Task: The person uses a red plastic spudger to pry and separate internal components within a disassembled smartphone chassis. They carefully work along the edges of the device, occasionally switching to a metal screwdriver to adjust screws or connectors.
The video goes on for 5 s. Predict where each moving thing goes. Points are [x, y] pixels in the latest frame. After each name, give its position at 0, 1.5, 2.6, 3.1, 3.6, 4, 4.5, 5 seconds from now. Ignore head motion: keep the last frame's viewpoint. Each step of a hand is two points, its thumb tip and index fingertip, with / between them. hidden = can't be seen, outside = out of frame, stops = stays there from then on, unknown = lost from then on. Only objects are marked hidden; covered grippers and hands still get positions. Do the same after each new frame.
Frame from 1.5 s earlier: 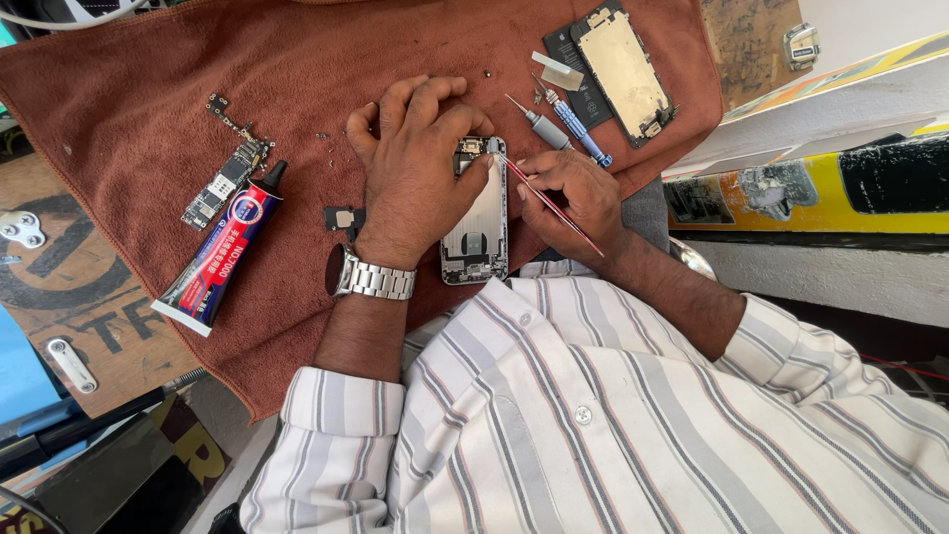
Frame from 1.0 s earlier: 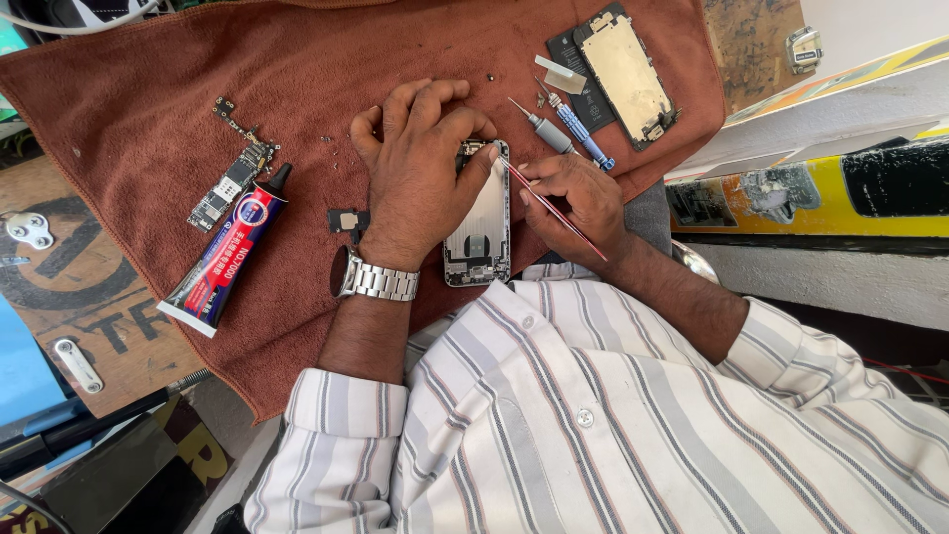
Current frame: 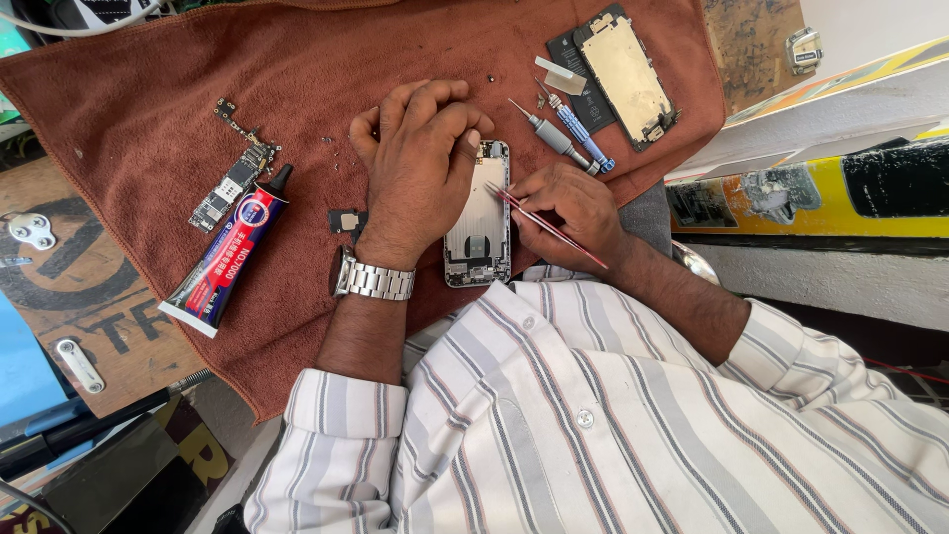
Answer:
red tweezers: [549, 227] [559, 203] [563, 214] [557, 220] [551, 221] [554, 225] stops
left hand: [474, 135]/[482, 133] [495, 155]/[482, 136] stops
right hand: [514, 214]/[530, 207] [525, 191]/[540, 185] [531, 200]/[543, 193] [522, 201]/[535, 194] [519, 199]/[531, 196] [523, 207]/[535, 199] stops

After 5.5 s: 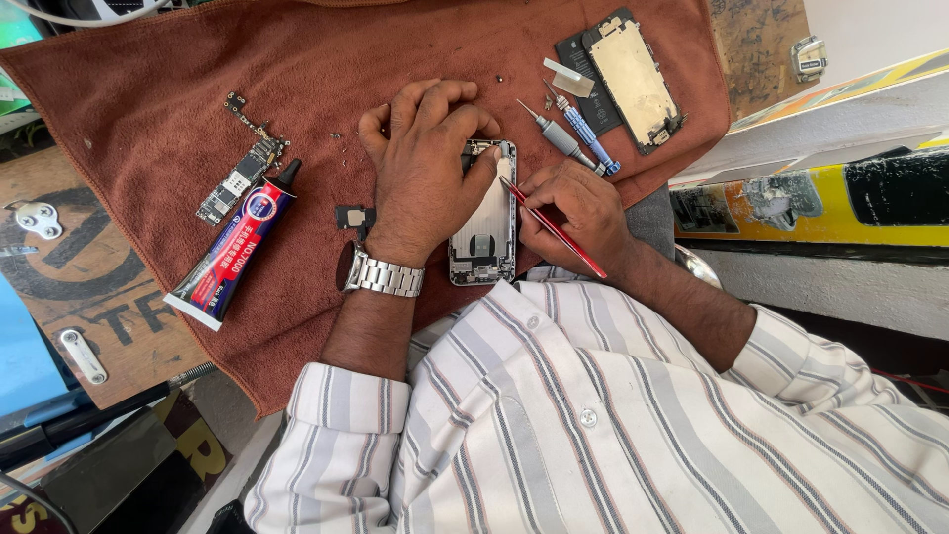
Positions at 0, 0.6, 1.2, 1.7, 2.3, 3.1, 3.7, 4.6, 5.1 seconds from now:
red tweezers: [556, 230] [564, 219] [570, 202] [573, 200] [575, 201] [565, 132] stops
grey metal screwdriver: [559, 136] [559, 136] [559, 136] [559, 136] [559, 136] [559, 136] [552, 138] [605, 74] [565, 91]
left hand: [496, 156]/[490, 139] [496, 156]/[492, 138] [497, 172]/[492, 143] [504, 166]/[499, 145] [503, 164]/[499, 142] [491, 181]/[497, 144] [493, 181]/[495, 144] [486, 181]/[485, 136] [476, 177]/[483, 127]
right hand: [526, 208]/[532, 203] [530, 204]/[540, 197] [535, 185]/[552, 181] [533, 184]/[549, 180] [539, 186]/[552, 179] [570, 132]/[539, 121] [547, 159]/[542, 121] [598, 106]/[584, 71] [549, 105]/[612, 29]

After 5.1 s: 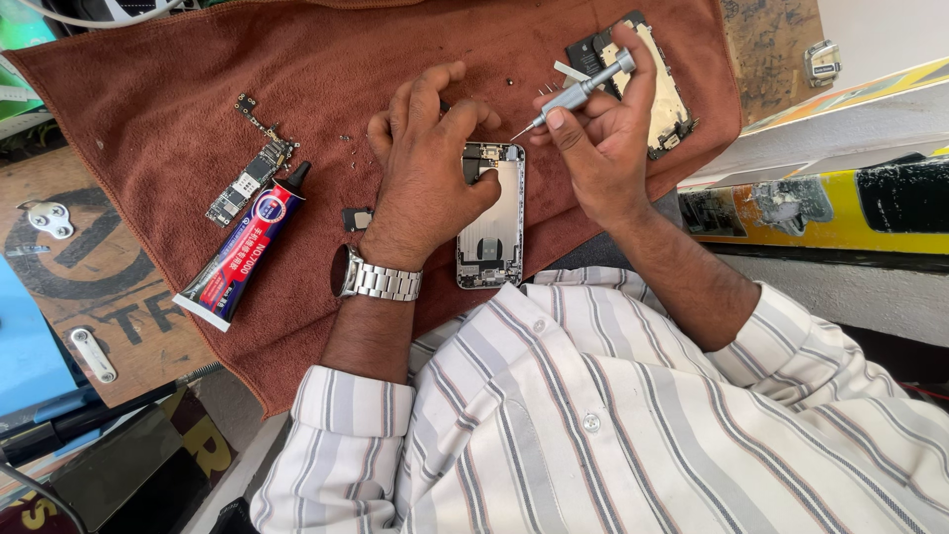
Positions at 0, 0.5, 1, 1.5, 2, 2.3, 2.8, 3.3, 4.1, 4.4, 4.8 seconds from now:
grey metal screwdriver: [575, 95] [552, 115] [529, 137] [524, 130] [541, 128] [540, 135] [565, 131] [592, 86] [589, 87] [595, 86] [572, 119]
left hand: [484, 179]/[492, 130] [489, 182]/[489, 128] [489, 184]/[482, 123] [490, 201]/[437, 129] [530, 198]/[443, 122] [516, 197]/[459, 127] [508, 189]/[474, 134] [507, 194]/[490, 131] [531, 199]/[520, 123] [528, 196]/[521, 119] [524, 195]/[513, 117]
right hand: [558, 109]/[623, 33] [531, 140]/[593, 64] [513, 161]/[534, 115] [508, 150]/[499, 114] [519, 145]/[541, 119] [537, 143]/[546, 119] [550, 148]/[566, 119] [592, 77]/[627, 60] [586, 81]/[618, 57] [596, 78]/[629, 55] [560, 125]/[589, 91]

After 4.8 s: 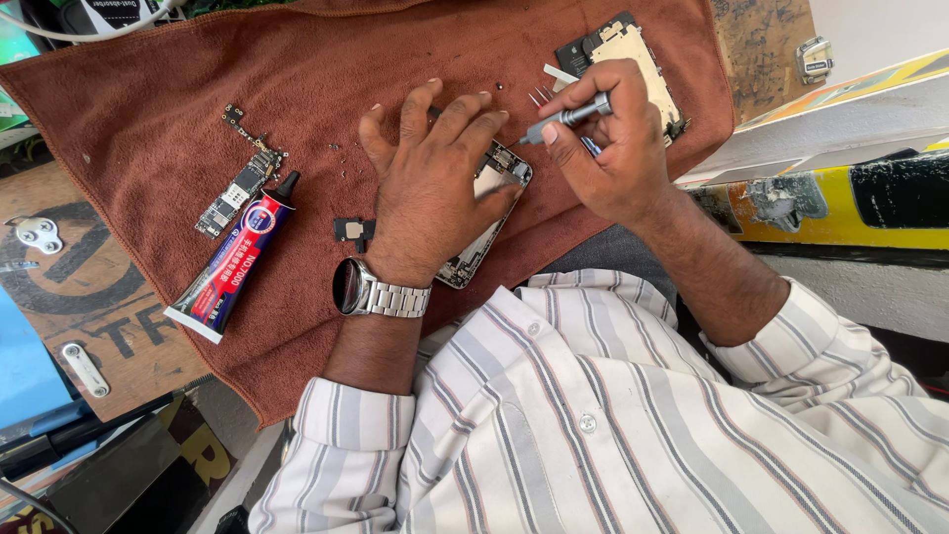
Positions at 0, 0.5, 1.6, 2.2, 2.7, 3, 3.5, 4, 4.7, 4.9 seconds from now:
grey metal screwdriver: [560, 120] [549, 129] [514, 148] [533, 137] [562, 78] [558, 83] [571, 94] [551, 129] [559, 134] [559, 134]
left hand: [516, 197]/[502, 120] [507, 194]/[490, 123] [504, 197]/[493, 153] [504, 199]/[491, 156] [504, 185]/[498, 135] [495, 186]/[495, 113] [493, 165]/[495, 136] [512, 174]/[491, 161] [506, 172]/[492, 156] [504, 162]/[493, 159]
right hand: [549, 127]/[577, 93] [535, 138]/[556, 112] [529, 163]/[510, 134] [568, 157]/[547, 124] [582, 104]/[596, 56] [576, 106]/[589, 65] [584, 114]/[594, 116] [564, 168]/[578, 154] [585, 172]/[597, 151] [585, 174]/[595, 150]

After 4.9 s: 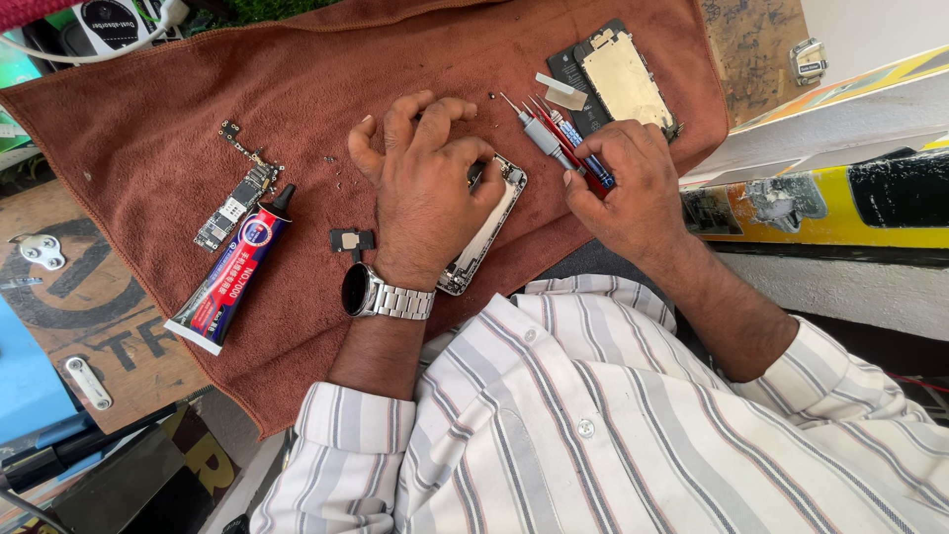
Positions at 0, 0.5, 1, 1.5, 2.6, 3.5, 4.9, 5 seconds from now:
left hand: [492, 168]/[482, 166] [468, 138]/[464, 136] [481, 121]/[468, 119] [493, 132]/[485, 128] [485, 184]/[485, 175] [481, 182]/[488, 168] [376, 279]/[335, 262] [375, 329]/[341, 314]
right hand: [573, 178]/[582, 155] [580, 170]/[587, 152] [584, 170]/[592, 150] [584, 169]/[591, 151] [560, 190]/[584, 180] [562, 189]/[583, 179] [561, 171]/[577, 154] [564, 166]/[580, 146]

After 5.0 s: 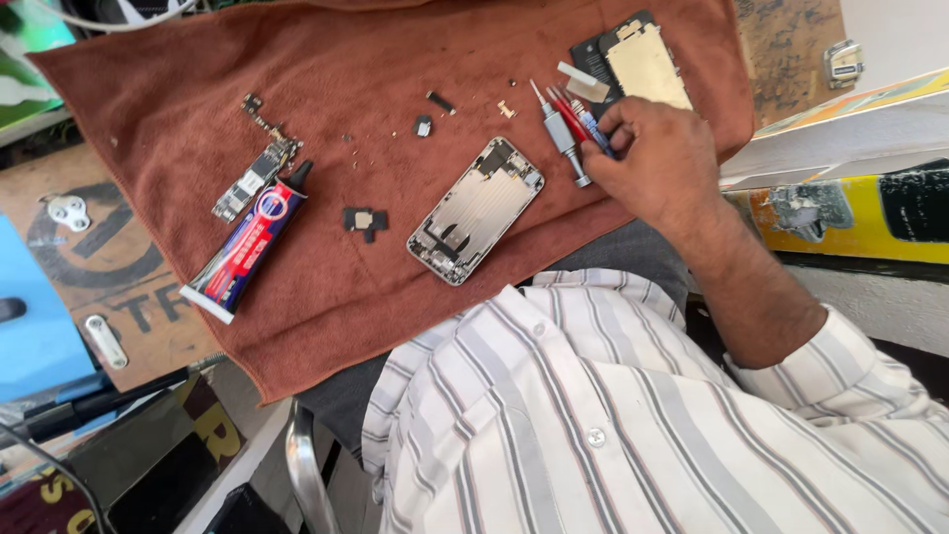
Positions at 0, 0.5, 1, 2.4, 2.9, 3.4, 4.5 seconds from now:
red tweezers: [578, 132] [576, 141] [592, 122] [616, 218] [583, 226] [579, 230] [573, 239]
left hand: [389, 295]/[357, 277] [421, 338]/[389, 316] [442, 341]/[411, 312] [528, 220]/[487, 137] [527, 221]/[483, 137] stops
right hand: [588, 151]/[607, 131] [581, 157]/[603, 142] [599, 143]/[610, 137] [586, 200]/[582, 189] [552, 216]/[561, 200] [549, 208]/[552, 206] [547, 213]/[554, 214]

